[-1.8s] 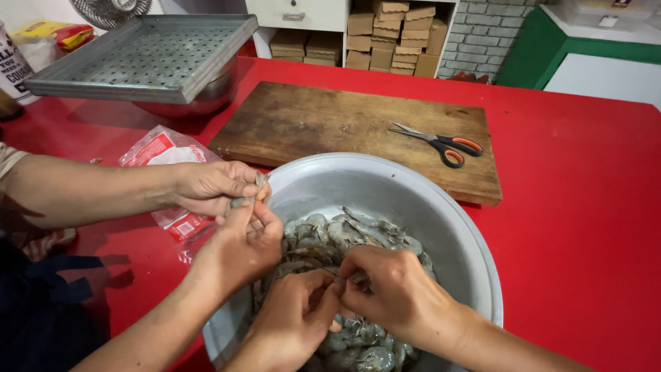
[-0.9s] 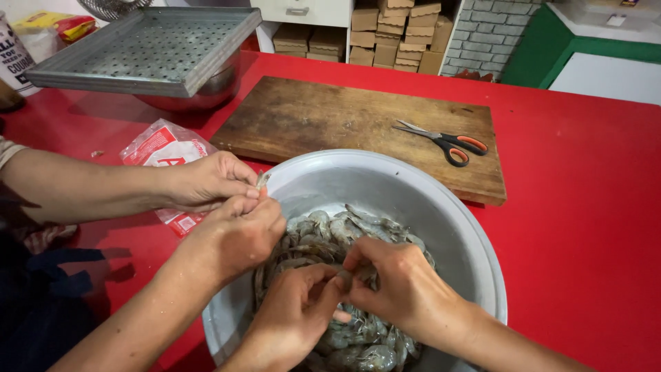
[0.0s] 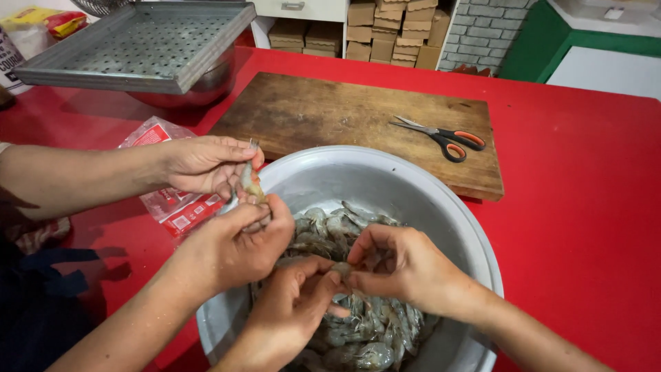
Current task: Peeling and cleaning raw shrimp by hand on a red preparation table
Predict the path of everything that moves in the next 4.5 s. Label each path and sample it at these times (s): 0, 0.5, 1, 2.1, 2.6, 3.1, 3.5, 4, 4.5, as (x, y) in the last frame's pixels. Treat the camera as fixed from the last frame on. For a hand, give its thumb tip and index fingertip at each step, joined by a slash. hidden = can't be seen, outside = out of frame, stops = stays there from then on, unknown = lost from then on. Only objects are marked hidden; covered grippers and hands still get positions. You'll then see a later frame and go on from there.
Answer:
raw grey shrimp: (343, 272) (346, 278) (360, 288) (355, 257) (356, 259) (363, 251) (363, 245) (358, 248) (361, 253)
left hand: (283, 234)/(294, 229) (343, 280)/(359, 278) (254, 218)/(285, 207) (216, 250)/(228, 244) (255, 259)/(258, 257) (349, 269)/(355, 299) stops
right hand: (345, 278)/(355, 270) (351, 284)/(357, 276) (362, 283)/(364, 275) (355, 284)/(367, 255) (361, 261)/(363, 250) (364, 251)/(363, 246) (373, 246)/(369, 239) (366, 255)/(363, 256) (362, 264)/(370, 276)

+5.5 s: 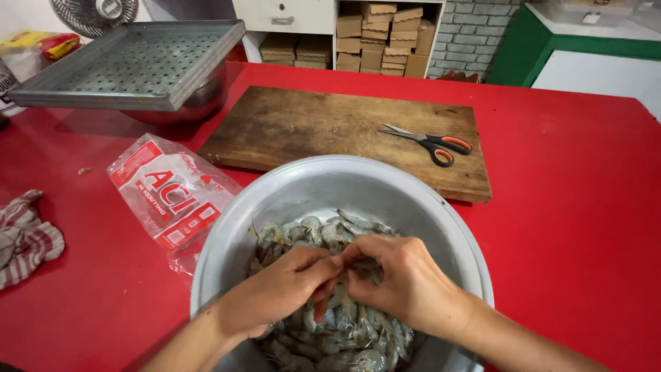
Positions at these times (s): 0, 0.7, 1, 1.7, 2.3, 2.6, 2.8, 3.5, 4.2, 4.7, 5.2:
raw grey shrimp: (346, 275) (340, 280) (342, 277) (344, 282) (346, 281) (353, 279) (347, 273) (344, 274) (346, 268) (339, 261) (337, 268)
left hand: (344, 261)/(324, 291) (342, 260)/(330, 292) (336, 257)/(327, 292) (345, 262)/(331, 289) (351, 260)/(340, 287) (347, 257)/(331, 286) (342, 251)/(330, 278) (338, 272)/(333, 280) (329, 254)/(339, 276) (332, 240)/(328, 264) (329, 248)/(328, 274)
right hand: (353, 276)/(344, 267) (351, 278)/(342, 271) (346, 262)/(342, 264) (355, 276)/(352, 266) (357, 275)/(353, 268) (355, 258)/(360, 268) (352, 259)/(354, 264) (361, 267)/(358, 268) (357, 257)/(354, 261) (347, 270)/(353, 261) (352, 269)/(355, 269)

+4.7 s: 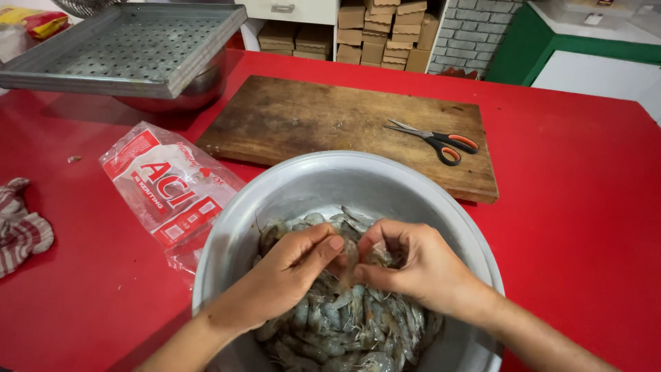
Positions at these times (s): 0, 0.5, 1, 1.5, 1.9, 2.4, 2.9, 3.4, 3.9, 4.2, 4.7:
raw grey shrimp: (349, 262) (346, 269) (328, 243) (343, 249) (345, 241) (361, 222) (366, 232) (354, 240) (341, 253) (334, 254) (331, 254)
left hand: (343, 241)/(338, 265) (340, 248)/(338, 275) (316, 229)/(318, 257) (330, 230)/(331, 258) (334, 223)/(338, 249) (351, 222)/(344, 242) (353, 233)/(346, 253) (336, 216)/(340, 247) (338, 228)/(329, 257) (336, 234)/(318, 254) (330, 235)/(318, 256)
right hand: (357, 272)/(362, 262) (360, 269)/(363, 270) (364, 232)/(362, 233) (348, 247)/(348, 262) (362, 235)/(362, 236) (357, 231)/(355, 223) (356, 238)/(359, 239) (356, 282)/(361, 281) (357, 239)/(339, 239) (340, 238)/(344, 250) (357, 230)/(361, 234)

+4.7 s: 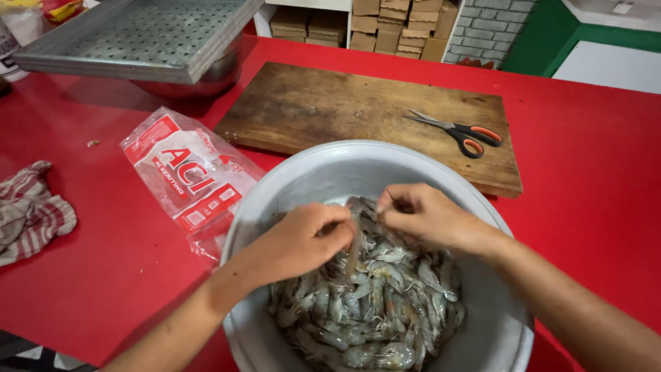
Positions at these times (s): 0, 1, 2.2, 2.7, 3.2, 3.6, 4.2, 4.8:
clear plastic bag with red ACI print: (188, 173) (188, 173) (156, 202) (151, 203) (156, 210) stops
left hand: (353, 225)/(341, 245) (234, 232)/(213, 181) (119, 159)/(137, 154) (113, 178)/(125, 155) (175, 231)/(159, 191) (291, 273)/(290, 244) (326, 245)/(330, 255) (332, 235)/(342, 250)
right hand: (379, 221)/(382, 225) (377, 271)/(377, 263) (175, 180)/(151, 164) (178, 170)/(178, 169) (305, 251)/(283, 266) (331, 269)/(322, 267) (343, 241)/(346, 235) (351, 232)/(348, 220)

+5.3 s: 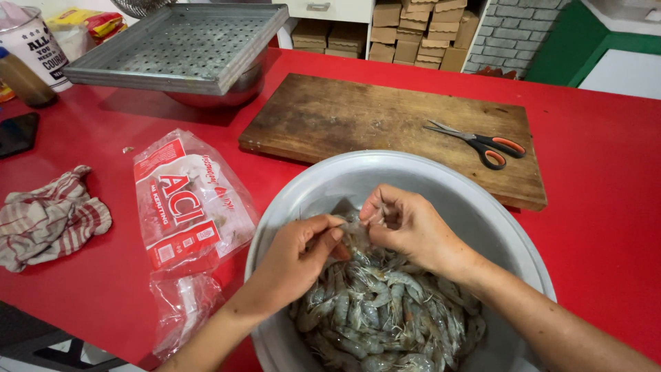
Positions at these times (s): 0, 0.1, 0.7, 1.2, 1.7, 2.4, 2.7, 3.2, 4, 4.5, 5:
raw grey shrimp: (354, 234) (353, 232) (350, 225) (348, 246) (353, 247) (353, 239) (352, 240) (362, 253) (357, 255) (354, 242) (351, 241)
left hand: (344, 233)/(356, 238) (342, 231)/(354, 236) (335, 224)/(345, 236) (344, 233)/(340, 253) (353, 235)/(346, 258) (345, 229)/(335, 253) (347, 230)/(338, 254) (354, 244)/(334, 253) (351, 234)/(340, 259) (346, 227)/(345, 250) (345, 235)/(338, 255)
right hand: (370, 232)/(366, 221) (370, 232)/(365, 220) (385, 209)/(376, 213) (354, 244)/(352, 235) (358, 244)/(357, 238) (367, 244)/(355, 229) (362, 246)/(355, 229) (365, 235)/(357, 242) (355, 246)/(351, 241) (358, 255)/(362, 229) (359, 247)/(354, 240)

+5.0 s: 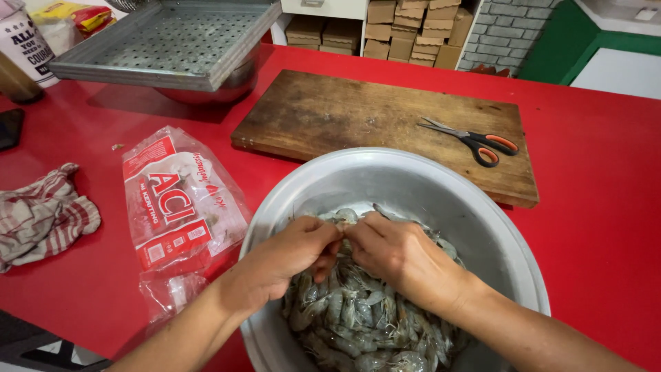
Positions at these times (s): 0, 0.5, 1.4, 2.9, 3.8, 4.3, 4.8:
left hand: (339, 234)/(332, 254) (347, 245)/(339, 254) (234, 236)/(230, 200) (164, 201)/(164, 183) (298, 244)/(293, 232) (330, 244)/(323, 241) (335, 242)/(331, 236)
right hand: (354, 246)/(349, 239) (361, 241)/(366, 241) (358, 236)/(356, 236) (206, 192)/(215, 200) (380, 263)/(369, 271) (354, 246)/(355, 241) (364, 251)/(377, 241)

